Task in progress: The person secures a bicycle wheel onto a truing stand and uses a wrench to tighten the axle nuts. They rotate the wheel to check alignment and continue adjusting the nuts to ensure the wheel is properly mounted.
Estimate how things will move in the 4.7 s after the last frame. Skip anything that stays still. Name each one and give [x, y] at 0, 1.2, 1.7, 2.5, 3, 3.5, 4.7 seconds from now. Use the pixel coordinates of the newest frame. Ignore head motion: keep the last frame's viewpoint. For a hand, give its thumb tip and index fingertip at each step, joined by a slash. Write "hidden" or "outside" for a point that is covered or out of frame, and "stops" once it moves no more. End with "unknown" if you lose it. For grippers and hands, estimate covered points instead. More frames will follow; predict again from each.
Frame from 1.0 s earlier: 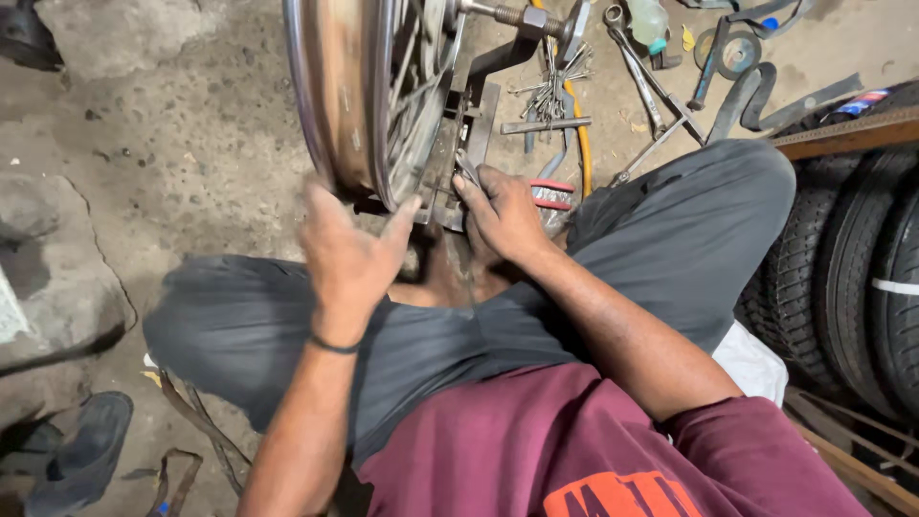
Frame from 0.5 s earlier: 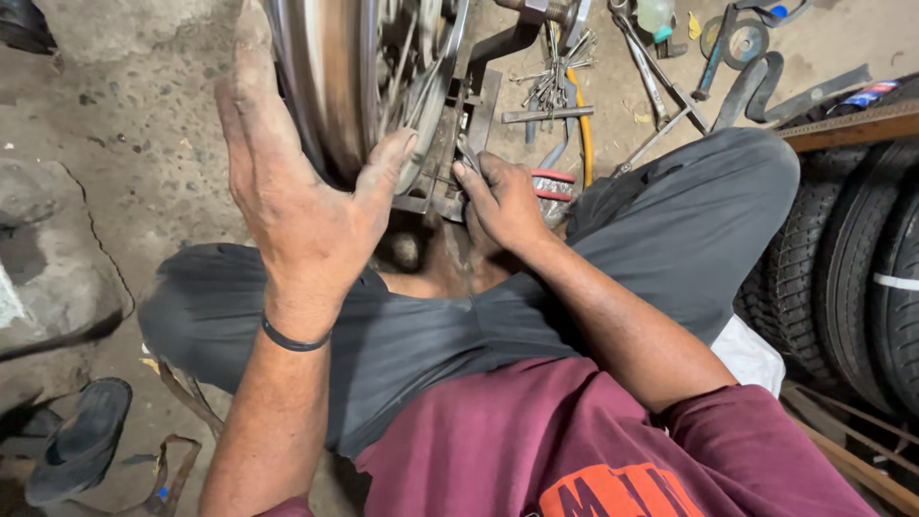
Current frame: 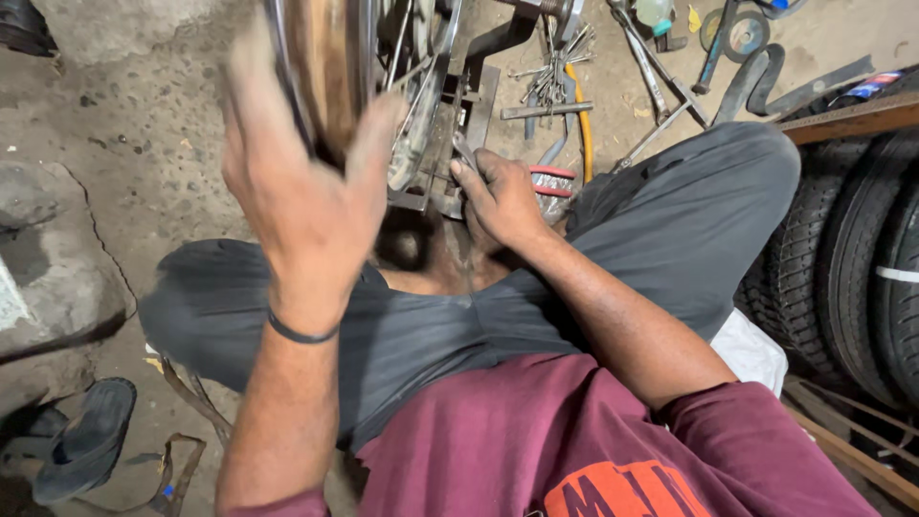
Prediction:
rusty spoked wheel rim: [366, 83] [372, 77] outside outside outside outside outside
small metal spoke wrench: [464, 149] [456, 146] [397, 113] [431, 105] hidden hidden [430, 68]
left hand: [388, 134]/[282, 61] [329, 115]/[282, 84] [329, 85]/[329, 85] [376, 63]/[358, 98] [381, 56]/[369, 80] [377, 38]/[381, 48] [392, 63]/[381, 79]
right hand: [456, 165]/[479, 183] [453, 168]/[476, 169] [410, 140]/[419, 118] [439, 117]/[451, 92] [438, 118]/[445, 116] [431, 97]/[439, 129] [445, 97]/[461, 69]

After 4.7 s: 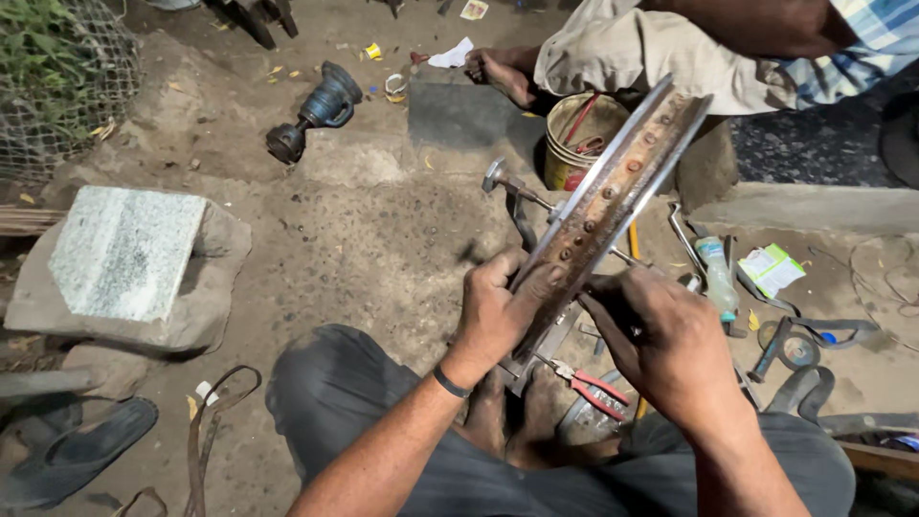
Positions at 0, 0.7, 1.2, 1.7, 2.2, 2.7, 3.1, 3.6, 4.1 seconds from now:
small metal spoke wrench: [592, 287] [589, 292] [587, 295] [559, 321] [572, 309] [569, 300] [580, 290] [595, 275] [611, 258]
left hand: [556, 271]/[539, 275] [559, 268]/[552, 258] [559, 263]/[523, 281] [558, 254]/[526, 274] [555, 267]/[543, 267] [549, 273]/[541, 266] [552, 270]/[544, 270] stops
right hand: [594, 307]/[613, 296] [588, 298]/[611, 282] [578, 306]/[609, 298] [543, 321]/[546, 313] [568, 315]/[575, 307] [558, 309]/[567, 294] [551, 318]/[558, 314] [553, 301]/[546, 323] [606, 283]/[609, 270]

